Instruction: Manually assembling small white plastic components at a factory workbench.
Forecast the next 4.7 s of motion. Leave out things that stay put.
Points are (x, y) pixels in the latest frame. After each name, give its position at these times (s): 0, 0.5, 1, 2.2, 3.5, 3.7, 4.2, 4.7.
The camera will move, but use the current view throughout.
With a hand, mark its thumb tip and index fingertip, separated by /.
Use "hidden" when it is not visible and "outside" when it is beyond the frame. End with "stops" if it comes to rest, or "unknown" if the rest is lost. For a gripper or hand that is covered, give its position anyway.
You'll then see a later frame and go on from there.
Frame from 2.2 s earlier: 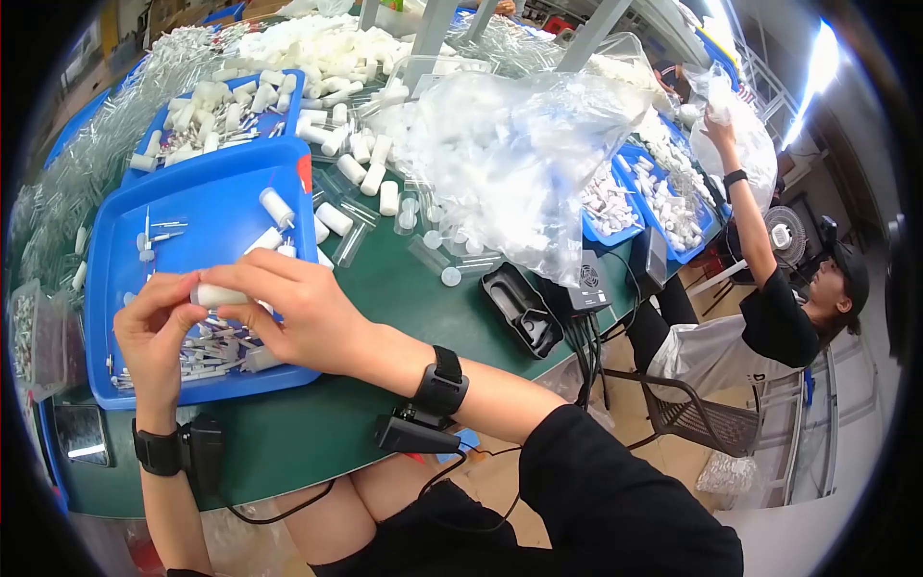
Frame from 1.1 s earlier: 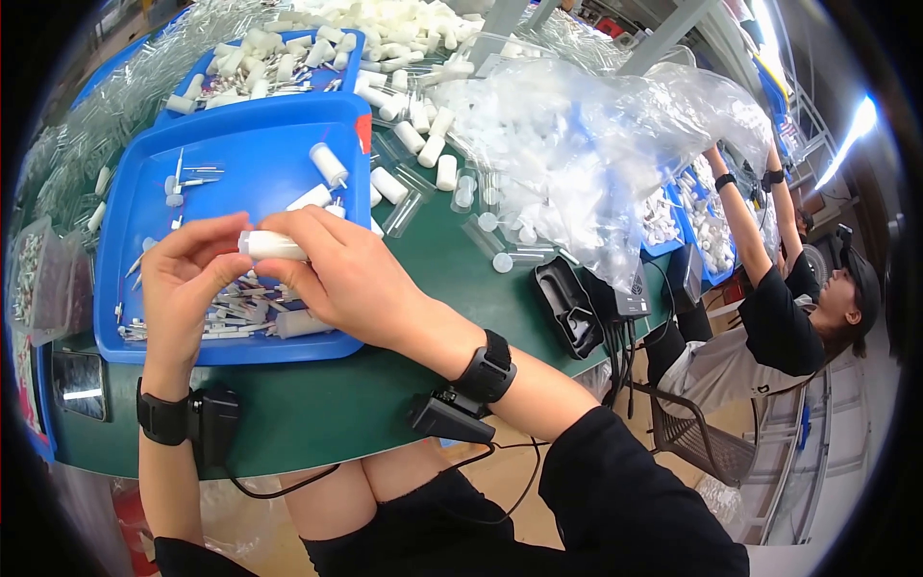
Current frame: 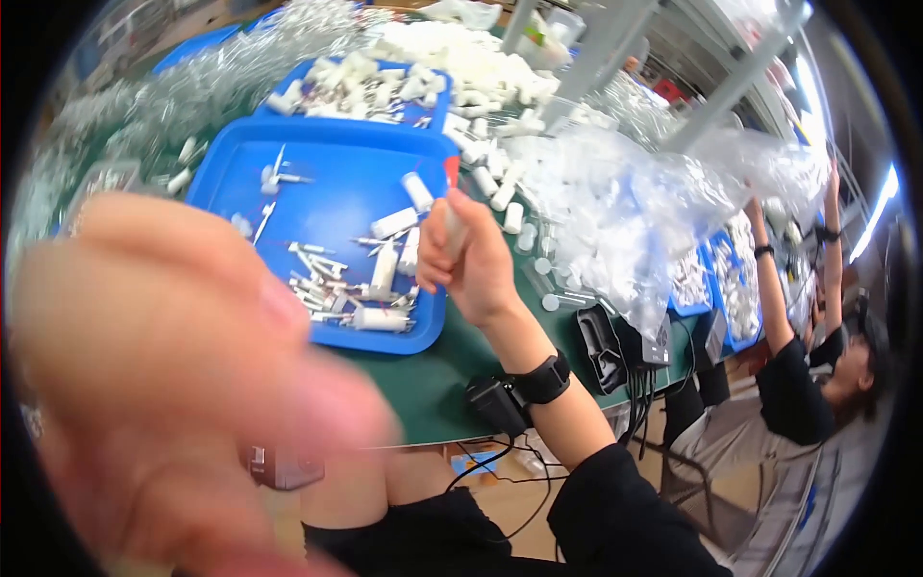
white plastic cylinder: (454, 231) (472, 248) (440, 251) (428, 259) (390, 280) (385, 278) (385, 274) (387, 288)
left hand: (343, 475)/(179, 81) (261, 500)/(167, 315) (371, 242)/(378, 222) (344, 231)/(366, 232) (380, 279)/(388, 250) (383, 278)/(387, 239) (378, 272)/(377, 240) (379, 285)/(378, 260)
right hand: (458, 190)/(445, 244) (474, 216)/(468, 256) (461, 199)/(447, 264) (433, 219)/(429, 269) (399, 237)/(375, 304) (399, 231)/(376, 304) (405, 227)/(375, 302) (393, 238)/(374, 309)

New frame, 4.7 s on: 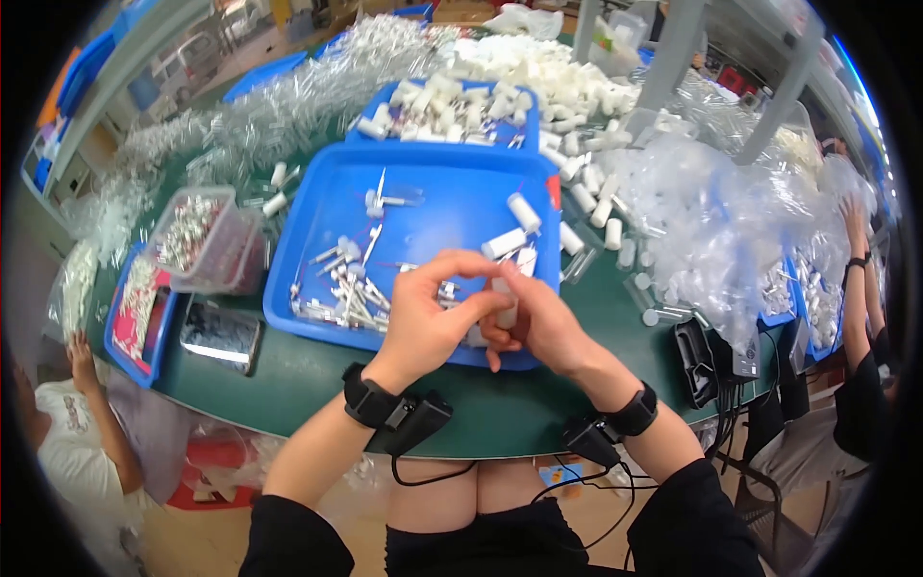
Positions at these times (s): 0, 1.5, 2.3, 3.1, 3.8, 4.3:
white plastic cylinder: (505, 301) (540, 215) (529, 237) (499, 253) (487, 240) (479, 231)
left hand: (497, 299)/(496, 275) (493, 147)/(472, 148) (508, 243)/(511, 224) (469, 239)/(474, 231) (423, 225)/(434, 222) (450, 230)/(454, 207)
right hand: (510, 255)/(492, 321) (544, 211)/(539, 228) (516, 237)/(531, 239) (502, 267)/(511, 254) (487, 185)/(495, 181) (495, 251)/(500, 237)

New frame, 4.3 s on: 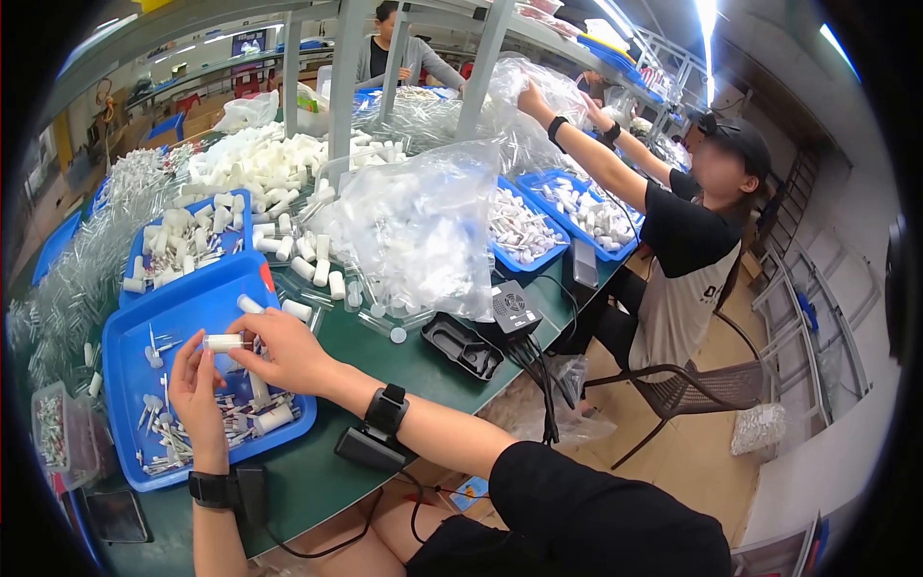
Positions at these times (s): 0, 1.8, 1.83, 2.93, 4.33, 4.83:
white plastic cylinder: (224, 342) (252, 312) (260, 310) (238, 350) (224, 351) (246, 317)
left hand: (204, 351)/(202, 330) (239, 257)/(221, 254) (238, 260)/(220, 258) (210, 361)/(213, 356) (199, 358)/(204, 356) (198, 355)/(205, 353)
right hand: (238, 353)/(239, 340) (246, 320)/(255, 306) (247, 322)/(256, 307) (239, 361)/(242, 348) (218, 361)/(223, 342) (227, 329)/(236, 325)

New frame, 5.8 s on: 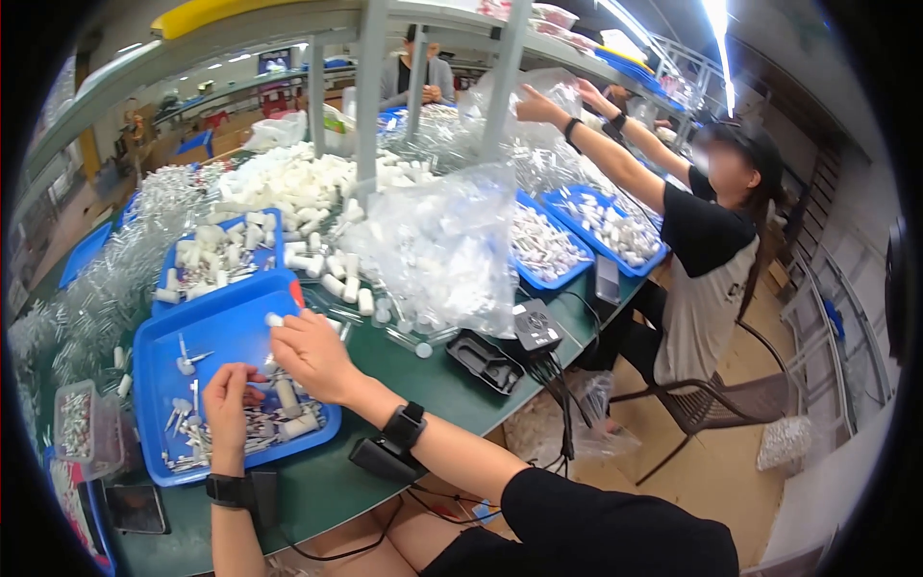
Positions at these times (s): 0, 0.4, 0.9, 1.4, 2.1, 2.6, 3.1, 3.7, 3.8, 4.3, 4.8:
white plastic cylinder: (277, 325) (280, 364) (279, 355) (276, 347) (271, 336) (255, 357) (249, 353) (267, 337) (270, 339) (277, 346) (276, 349)
left hand: (238, 365)/(252, 371) (242, 364)/(257, 369) (233, 364)/(246, 368) (480, 436)/(493, 398) (417, 572)/(397, 557) (243, 369)/(245, 343) (231, 369)/(236, 341) (194, 388)/(185, 378) (198, 381)/(185, 362) (190, 385)/(180, 366) (178, 385)/(173, 379)
right hand: (276, 344)/(284, 353) (271, 362)/(285, 364) (266, 352)/(283, 363) (276, 341)/(292, 360) (275, 327)/(267, 327) (261, 371)/(259, 344) (266, 362)/(265, 340) (281, 340)/(275, 325) (294, 338)/(284, 326) (282, 356)/(282, 349) (280, 356)/(279, 349)

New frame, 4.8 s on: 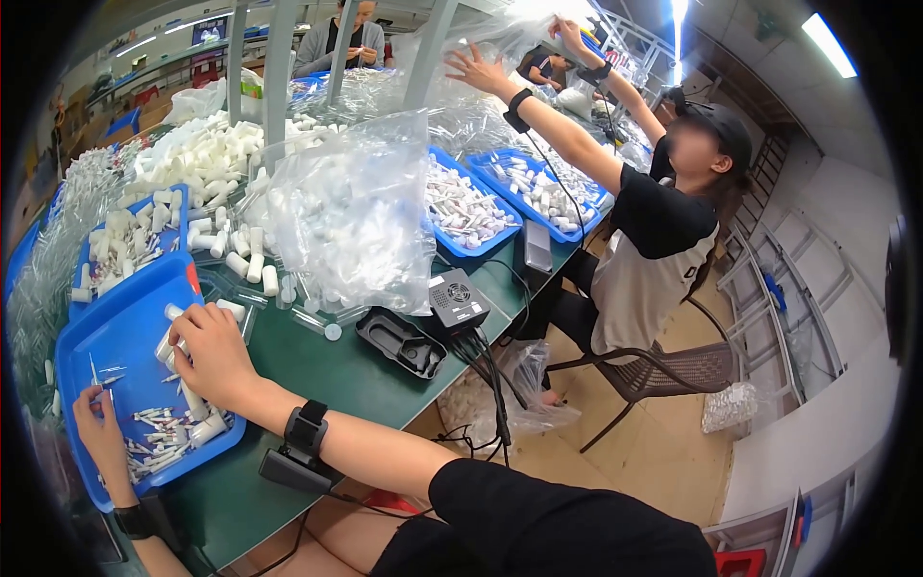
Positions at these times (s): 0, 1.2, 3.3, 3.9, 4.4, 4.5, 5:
white plastic cylinder: (179, 346) (257, 258) hidden hidden hidden hidden hidden
left hand: (99, 397)/(94, 391) (92, 391)/(85, 383) (118, 392)/(122, 401) (133, 406)/(123, 389) (134, 401)/(128, 381) (131, 400)/(128, 382) (125, 391)/(129, 387)
right hand: (184, 353)/(182, 345) (249, 267)/(257, 247) (159, 399)/(172, 397) (154, 387)/(148, 340) (156, 392)/(156, 386) (157, 389)/(157, 382) (157, 380)/(158, 375)

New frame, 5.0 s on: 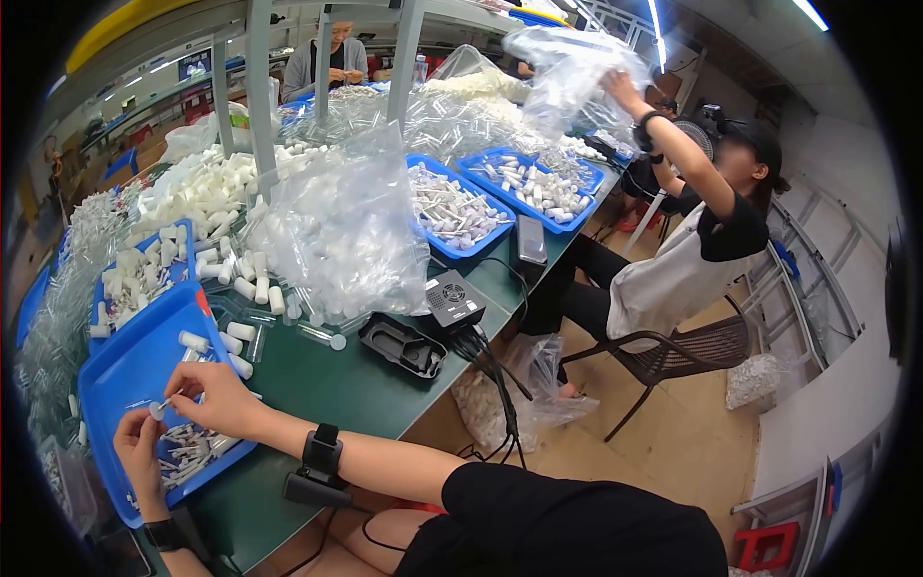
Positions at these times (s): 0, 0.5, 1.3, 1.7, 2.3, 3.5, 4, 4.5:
left hand: (149, 416)/(151, 412) (151, 421)/(154, 420) (143, 417)/(147, 418) (133, 418)/(138, 417) (141, 425)/(146, 420) (109, 421)/(110, 418) (109, 432)/(109, 430) unknown
right hand: (176, 402)/(178, 398) (180, 413)/(183, 406) (176, 413)/(180, 408) (175, 407)/(178, 404) (179, 418)/(182, 412) (277, 415)/(253, 410) (790, 352)/(804, 315) unknown

